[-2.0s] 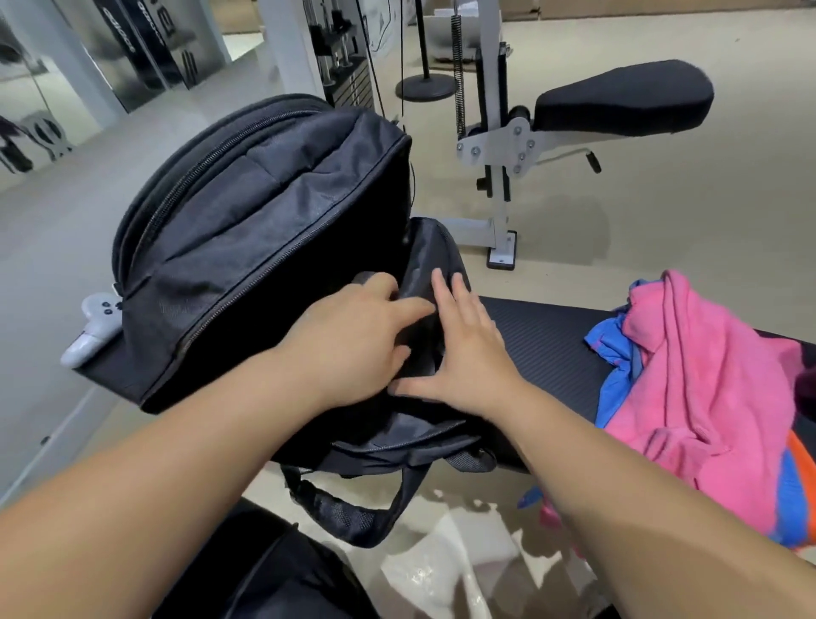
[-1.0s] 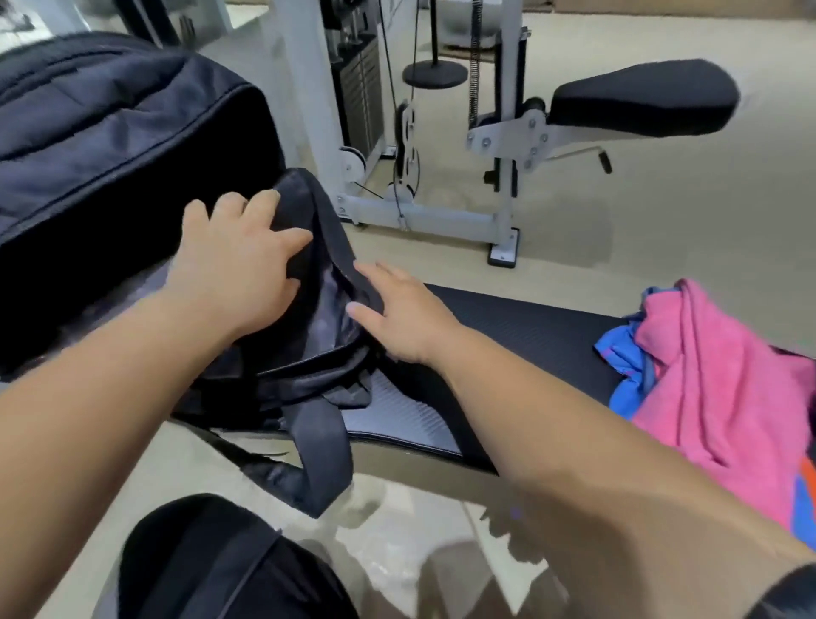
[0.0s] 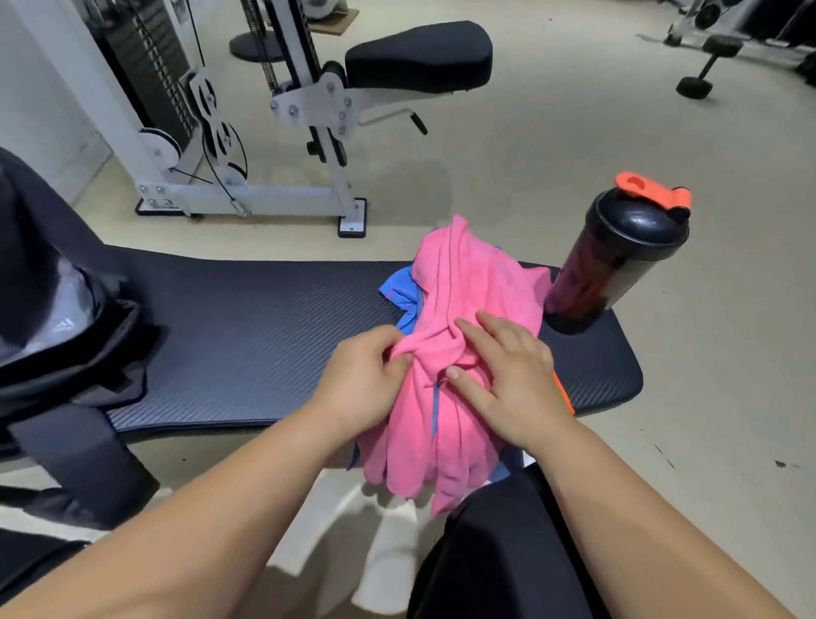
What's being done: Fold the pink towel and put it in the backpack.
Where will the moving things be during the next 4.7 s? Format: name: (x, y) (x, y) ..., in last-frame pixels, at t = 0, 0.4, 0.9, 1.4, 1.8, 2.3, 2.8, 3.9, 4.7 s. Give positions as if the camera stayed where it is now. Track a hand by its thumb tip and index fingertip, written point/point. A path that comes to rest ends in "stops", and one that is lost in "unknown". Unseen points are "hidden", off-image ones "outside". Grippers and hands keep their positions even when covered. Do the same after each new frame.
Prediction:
pink towel: (440, 364) (384, 338) (370, 331) (340, 355) (261, 413) (262, 443) (223, 421) (337, 338) (359, 325)
left hand: (405, 355)/(406, 362) (311, 314)/(320, 318) (339, 372)/(331, 333) (284, 384)/(282, 386) (233, 402)/(198, 391) (236, 363)/(221, 379) (149, 292)/(159, 311) (280, 239)/(274, 248) (343, 291)/(331, 263)
right hand: (452, 368)/(459, 324) (442, 380)/(449, 346) (427, 380)/(431, 338) (383, 328)/(377, 292) (357, 359)/(346, 311) (360, 371)/(368, 354) (375, 348)/(381, 350) (459, 245)/(478, 247) (382, 321)/(409, 267)

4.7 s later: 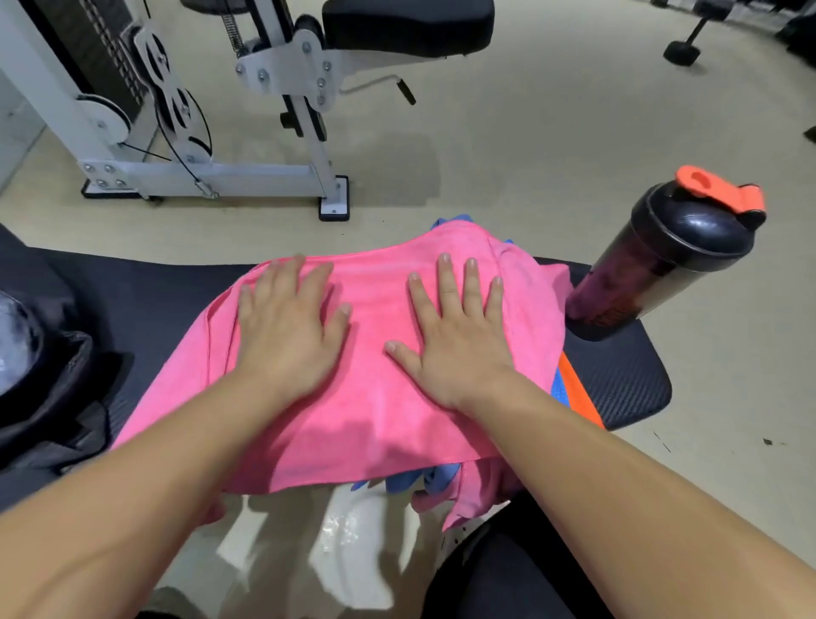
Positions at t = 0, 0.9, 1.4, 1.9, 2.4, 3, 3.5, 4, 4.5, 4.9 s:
pink towel: (376, 364) (358, 368) (370, 374) (361, 380) (248, 392) (245, 386) (360, 374) (376, 359) (349, 373) (336, 375)
left hand: (343, 305)/(326, 269) (223, 445)/(195, 396) (188, 363)/(194, 367) (194, 418)/(181, 414) (23, 366)/(9, 362) (87, 383)/(79, 379) (326, 404)/(328, 381) (413, 394)/(400, 356) (249, 331)/(230, 347) (259, 341)/(234, 356)
right hand: (389, 337)/(417, 271) (403, 360)/(416, 306) (216, 398)/(221, 343) (227, 336)/(234, 322) (114, 207)/(120, 209) (137, 153)/(143, 190) (350, 257)/(333, 229) (370, 262)/(390, 222) (275, 280)/(279, 273) (278, 256)/(277, 261)

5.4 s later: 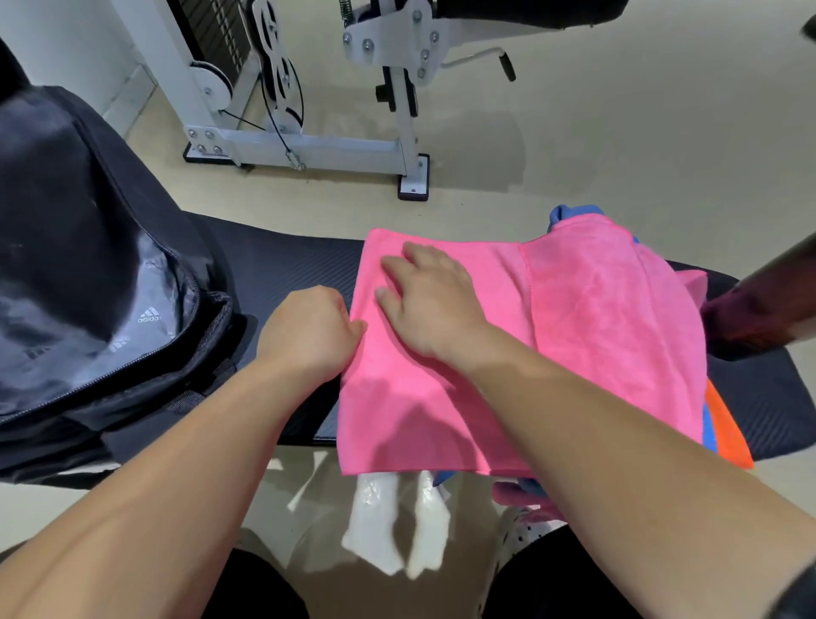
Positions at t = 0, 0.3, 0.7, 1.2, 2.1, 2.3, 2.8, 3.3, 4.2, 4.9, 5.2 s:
pink towel: (446, 364) (418, 352) (422, 352) (411, 351) (448, 338) (456, 349) (461, 354) (446, 355) (425, 390) (423, 401) (436, 432)
left hand: (359, 320)/(342, 334) (277, 303)/(276, 312) (422, 362)/(392, 367) (462, 463)/(453, 436) (519, 423)/(503, 423) (577, 448)/(569, 448) (582, 465)/(579, 469) (445, 358)/(403, 303) (349, 317)/(344, 305) (323, 323)/(305, 326) (318, 359)/(314, 346)
right hand: (382, 286)/(387, 258) (348, 317)/(361, 266) (438, 292)/(452, 268) (437, 299)/(447, 270) (488, 249)/(491, 230) (533, 255)/(539, 237) (556, 273)/(569, 248) (453, 354)/(467, 289) (498, 298)/(502, 285) (516, 323)/(526, 314) (584, 373)/(593, 368)

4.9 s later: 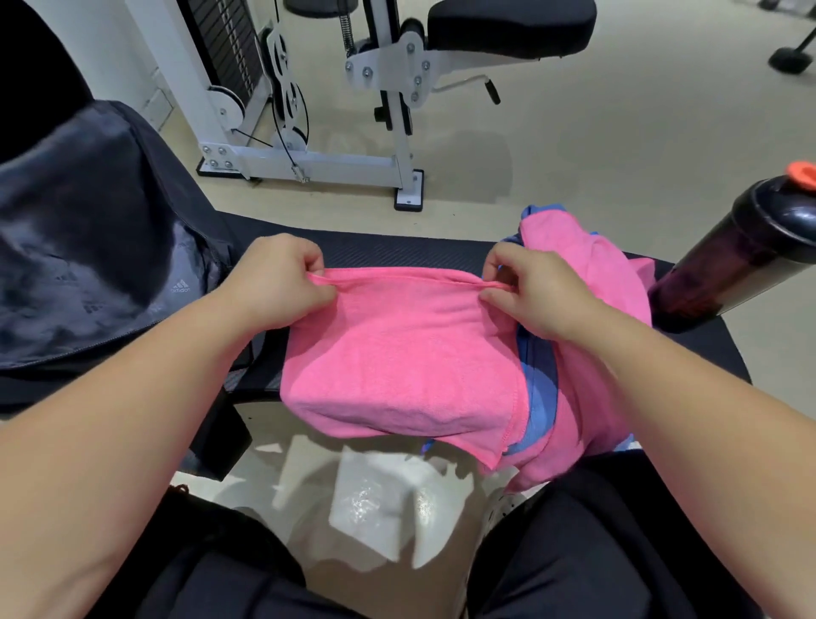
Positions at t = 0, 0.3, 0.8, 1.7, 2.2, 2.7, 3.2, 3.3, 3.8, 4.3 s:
pink towel: (408, 357) (415, 369) (401, 390) (406, 427) (405, 459) (402, 382) (405, 332) (409, 325) (412, 294) (411, 309)
left hand: (324, 291)/(310, 292) (321, 310)/(318, 298) (289, 311)/(247, 307) (299, 378)/(246, 372) (267, 425)/(220, 401) (287, 324)/(275, 327) (311, 228)/(309, 226) (316, 216)/(314, 217) (317, 231)/(315, 236) (309, 342)/(305, 347)
right hand: (486, 295)/(493, 285) (535, 324)/(538, 314) (559, 354)/(547, 358) (564, 416)/(579, 401) (578, 420)/(586, 416) (521, 310)/(514, 312) (509, 252)/(494, 246) (507, 242)/(497, 235) (519, 258)/(513, 254) (507, 342)/(510, 341)

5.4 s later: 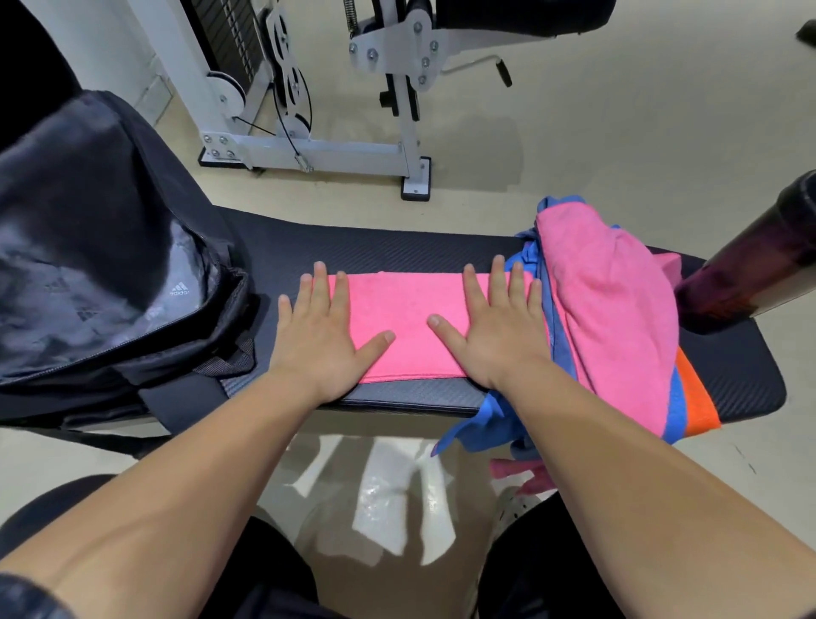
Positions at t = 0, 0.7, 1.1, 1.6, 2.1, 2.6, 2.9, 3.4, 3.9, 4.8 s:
pink towel: (414, 325) (423, 328) (421, 324) (372, 325) (434, 336) (446, 335) (441, 338) (430, 337) (409, 373) (410, 292)
left hand: (390, 330)/(339, 271) (351, 319)/(345, 287) (340, 322)/(340, 275) (284, 301)/(291, 245) (459, 318)/(463, 295) (446, 313)/(444, 275) (473, 360)/(448, 291) (454, 381)/(426, 300) (395, 377)/(378, 307) (374, 273)/(377, 258)
right hand: (435, 314)/(473, 264) (403, 324)/(421, 272) (397, 323)/(427, 273) (356, 308)/(375, 279) (500, 301)/(490, 279) (464, 342)/(457, 342) (470, 346)/(476, 371) (453, 358)/(447, 299) (431, 384)/(456, 367) (430, 274)/(434, 249)

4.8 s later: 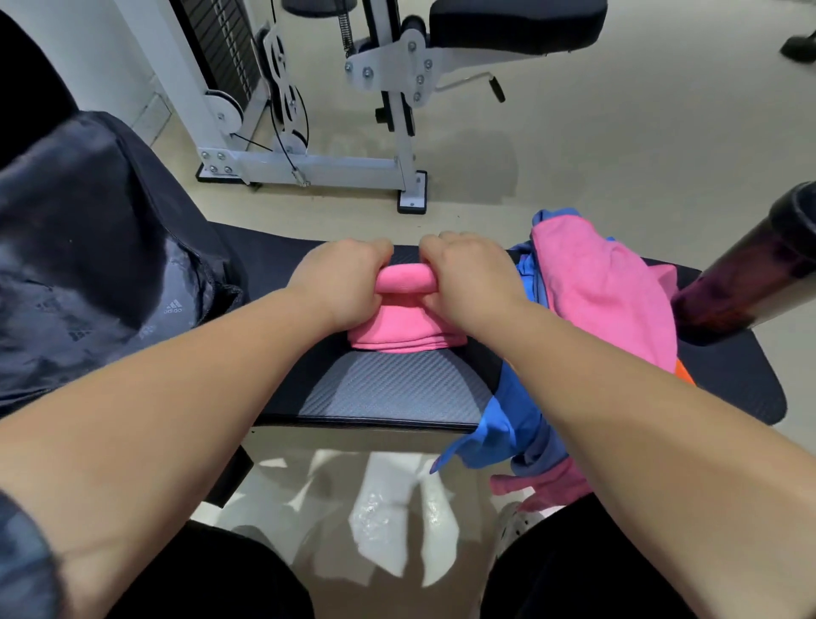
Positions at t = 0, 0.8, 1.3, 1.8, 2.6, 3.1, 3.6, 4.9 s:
black backpack: (96, 236) (96, 236) (96, 236) (96, 236) (96, 236) outside outside (101, 240)
pink towel: (407, 306) (417, 320) (421, 321) (426, 347) (16, 101) outside outside (281, 270)
left hand: (370, 288)/(373, 272) (425, 289)/(410, 244) (421, 303)/(407, 265) (428, 342)/(408, 288) (5, 120)/(50, 45) outside outside (282, 276)/(271, 210)
right hand: (427, 288)/(430, 263) (415, 358)/(419, 297) (428, 304)/(429, 277) (432, 338)/(436, 306) (175, 205)/(172, 187) (64, 274)/(58, 242) (262, 266)/(281, 259) (322, 314)/(325, 299)

